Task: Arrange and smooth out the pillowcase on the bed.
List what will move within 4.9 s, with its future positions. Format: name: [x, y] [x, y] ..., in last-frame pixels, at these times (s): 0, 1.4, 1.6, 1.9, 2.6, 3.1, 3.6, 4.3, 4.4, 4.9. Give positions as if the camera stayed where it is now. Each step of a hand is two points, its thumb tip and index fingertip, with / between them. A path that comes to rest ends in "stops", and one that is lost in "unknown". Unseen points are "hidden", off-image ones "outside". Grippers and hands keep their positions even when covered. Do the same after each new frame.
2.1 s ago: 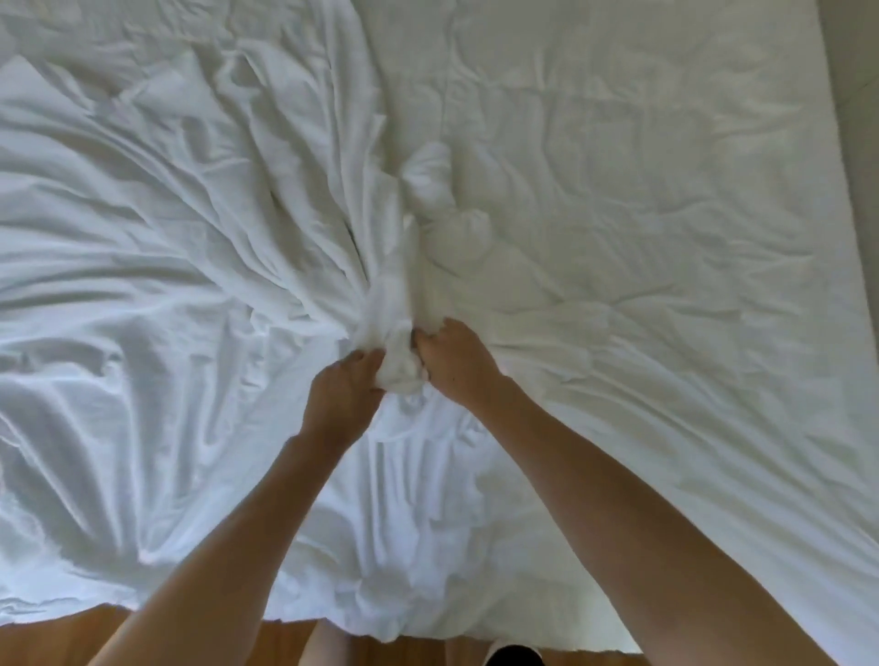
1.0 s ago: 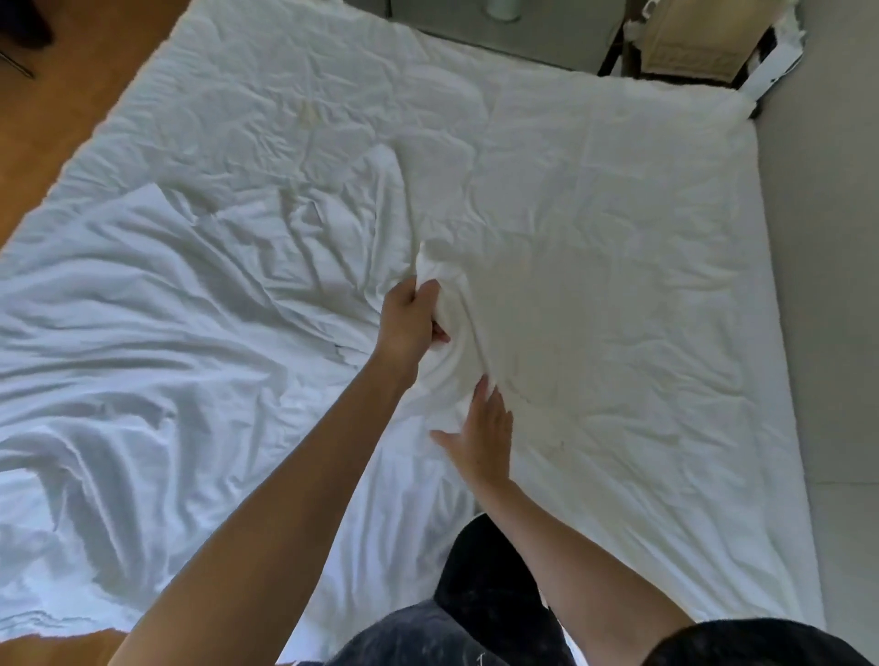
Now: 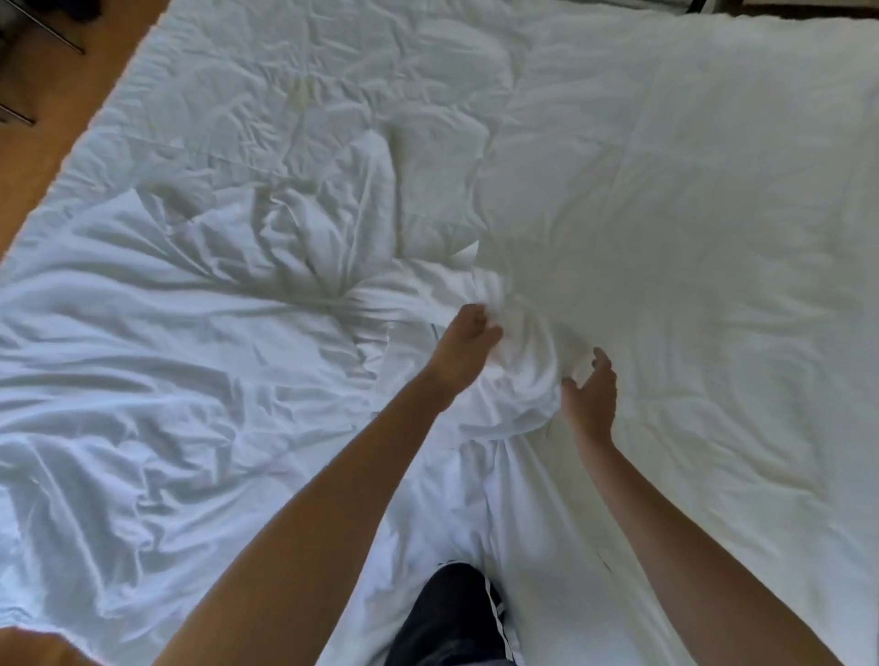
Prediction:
white bed sheet: [316, 378] [311, 396] [315, 393] [307, 387] [318, 389] [358, 361] [307, 383] [278, 390] [276, 393] [270, 414]
left hand: [499, 329]/[498, 316] [249, 310]/[225, 326] [263, 400]/[243, 395] [399, 454]/[395, 380] [393, 365]/[391, 374] [310, 205]/[313, 212] [251, 433]/[243, 428] [360, 432]/[359, 379] [352, 422]/[355, 399] [338, 485]/[340, 486]
right hand: [568, 382]/[597, 355] [511, 570]/[521, 561] [493, 556]/[502, 540] [437, 419]/[469, 382] [471, 373]/[473, 372] [458, 185]/[486, 157] [447, 380]/[478, 330] [366, 550]/[369, 563] [378, 550]/[384, 559] [416, 449]/[418, 446]

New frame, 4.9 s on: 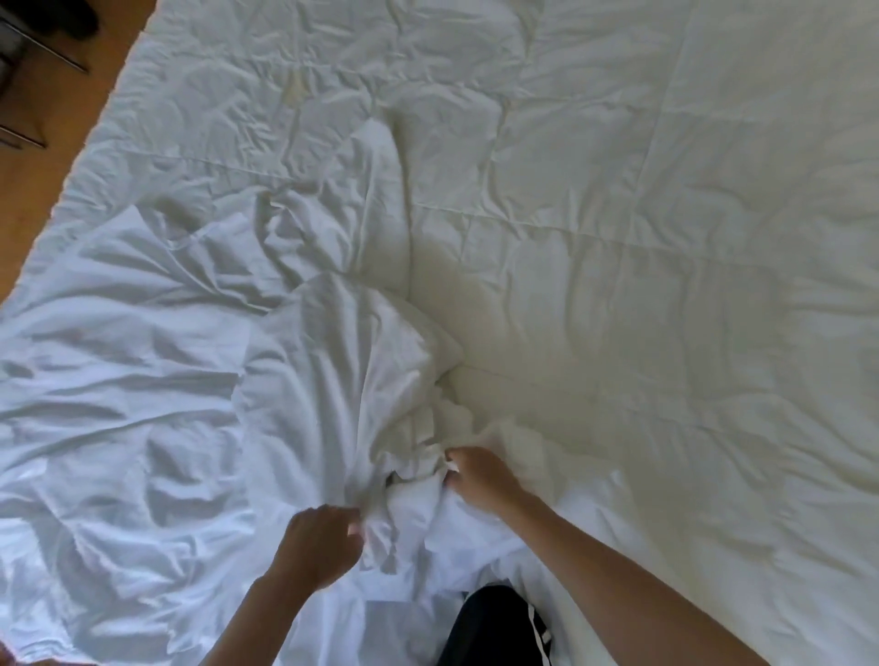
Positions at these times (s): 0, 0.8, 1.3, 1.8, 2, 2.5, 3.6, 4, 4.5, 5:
white bed sheet: [288, 433] [384, 402] [473, 349] [360, 394] [360, 394] [360, 394] [360, 394] [360, 394] outside outside
left hand: [360, 521]/[363, 518] [364, 232]/[373, 214] [523, 270]/[515, 224] [230, 626]/[236, 588] outside outside outside outside outside outside
right hand: [444, 472]/[446, 468] [599, 297]/[592, 298] [685, 238]/[735, 205] [348, 638]/[364, 587] outside outside outside outside outside outside

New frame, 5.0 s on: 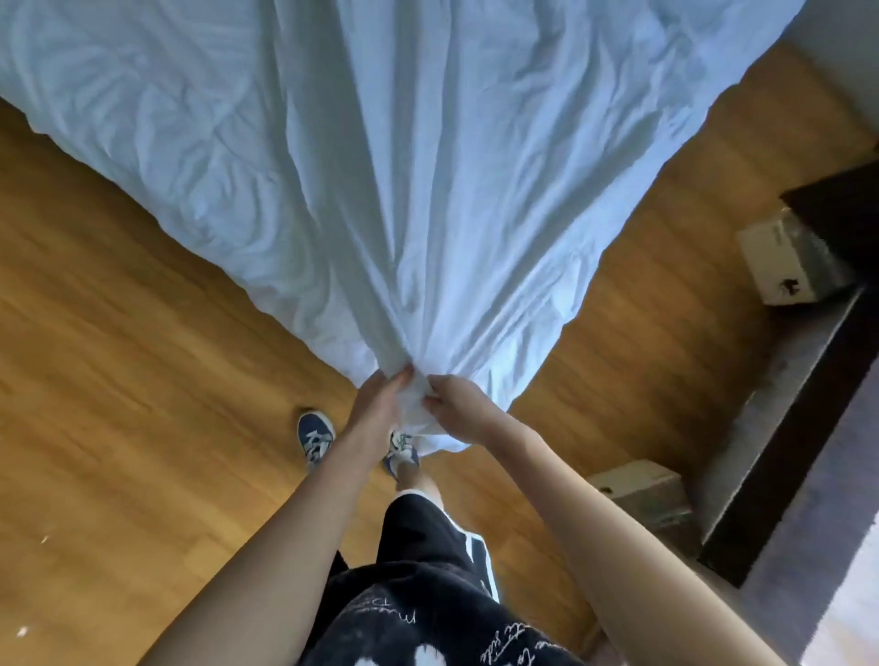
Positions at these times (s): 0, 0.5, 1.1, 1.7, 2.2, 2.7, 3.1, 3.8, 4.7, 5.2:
white bed sheet: [474, 165] [507, 129] [549, 50] [549, 50] [549, 50] [549, 50] outside outside outside outside
left hand: [421, 359]/[416, 368] [352, 445]/[345, 436] outside outside outside outside outside outside outside outside
right hand: [433, 397]/[426, 397] [431, 468]/[442, 458] [134, 347]/[155, 337] [108, 134]/[134, 147] outside outside outside outside outside outside

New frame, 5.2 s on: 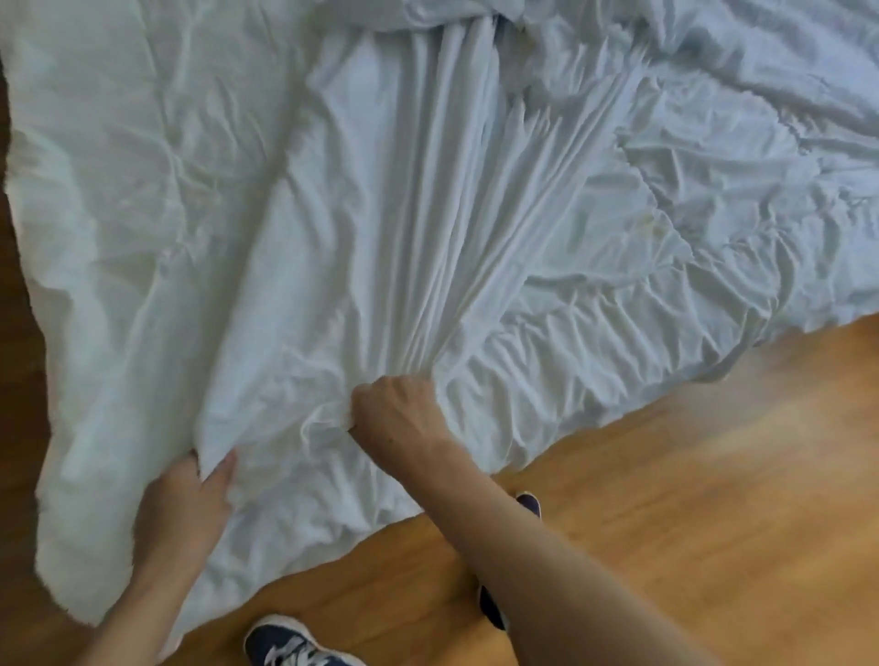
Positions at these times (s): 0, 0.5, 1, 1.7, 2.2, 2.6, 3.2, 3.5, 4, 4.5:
white bed sheet: [439, 178] [393, 220] [402, 221] [504, 249] [585, 73] stops
left hand: [233, 436]/[236, 463] [21, 534]/outside [326, 424]/[321, 372] [323, 641]/[345, 604] outside unknown
right hand: [368, 395]/[378, 418] [142, 565]/[138, 504] [485, 282]/[500, 306] [588, 452]/[577, 466] outside outside outside outside outside outside

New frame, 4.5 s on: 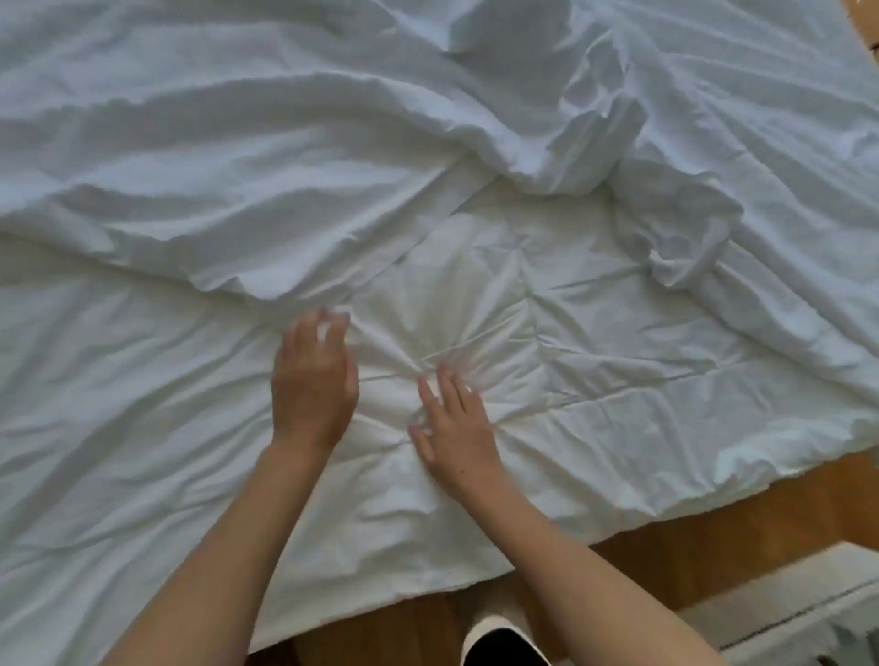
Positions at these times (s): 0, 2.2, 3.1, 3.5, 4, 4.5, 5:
white bed sheet: [481, 110] [116, 283] outside [96, 288] [148, 255] [136, 247] [134, 269]
left hand: [337, 353]/[337, 314] outside outside [44, 639]/[91, 608] outside [137, 581]/[142, 523] outside/[12, 430]
right hand: [411, 425]/[422, 387] [140, 540]/[160, 548] outside outside/[7, 381] [135, 378]/[124, 411] outside [13, 443]/outside

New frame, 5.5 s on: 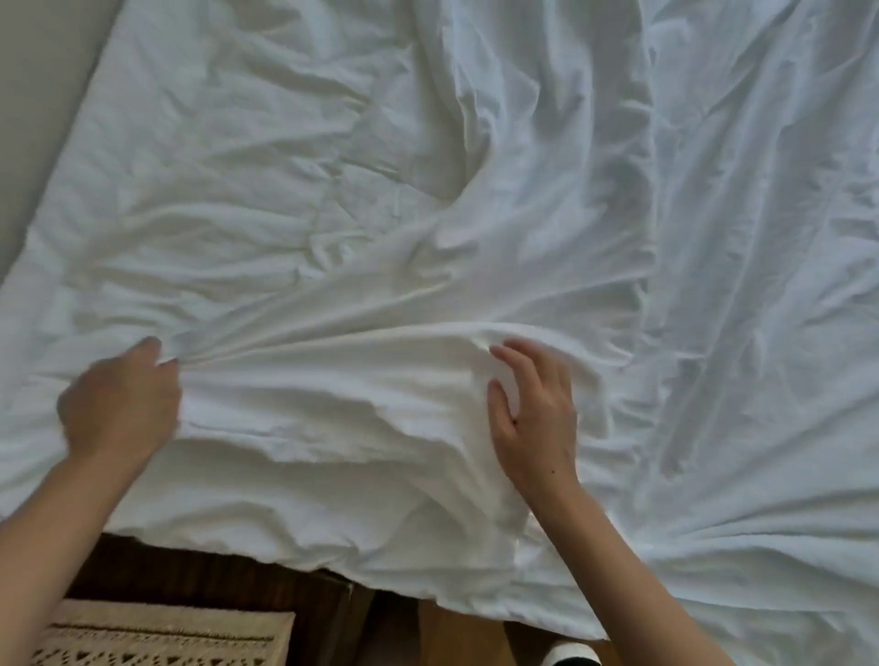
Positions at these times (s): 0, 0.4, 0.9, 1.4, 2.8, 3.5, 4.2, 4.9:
white bed sheet: [604, 288] [438, 250] [420, 229] [385, 267] [803, 420] outside outside outside
left hand: [186, 378]/[171, 392] [139, 337]/[109, 317] [170, 263]/[157, 281] [102, 314]/[63, 293] outside outside outside outside
right hand: [498, 379]/[495, 347] [351, 383]/[352, 351] [271, 459]/[292, 457] [150, 527]/[171, 524] outside outside outside outside

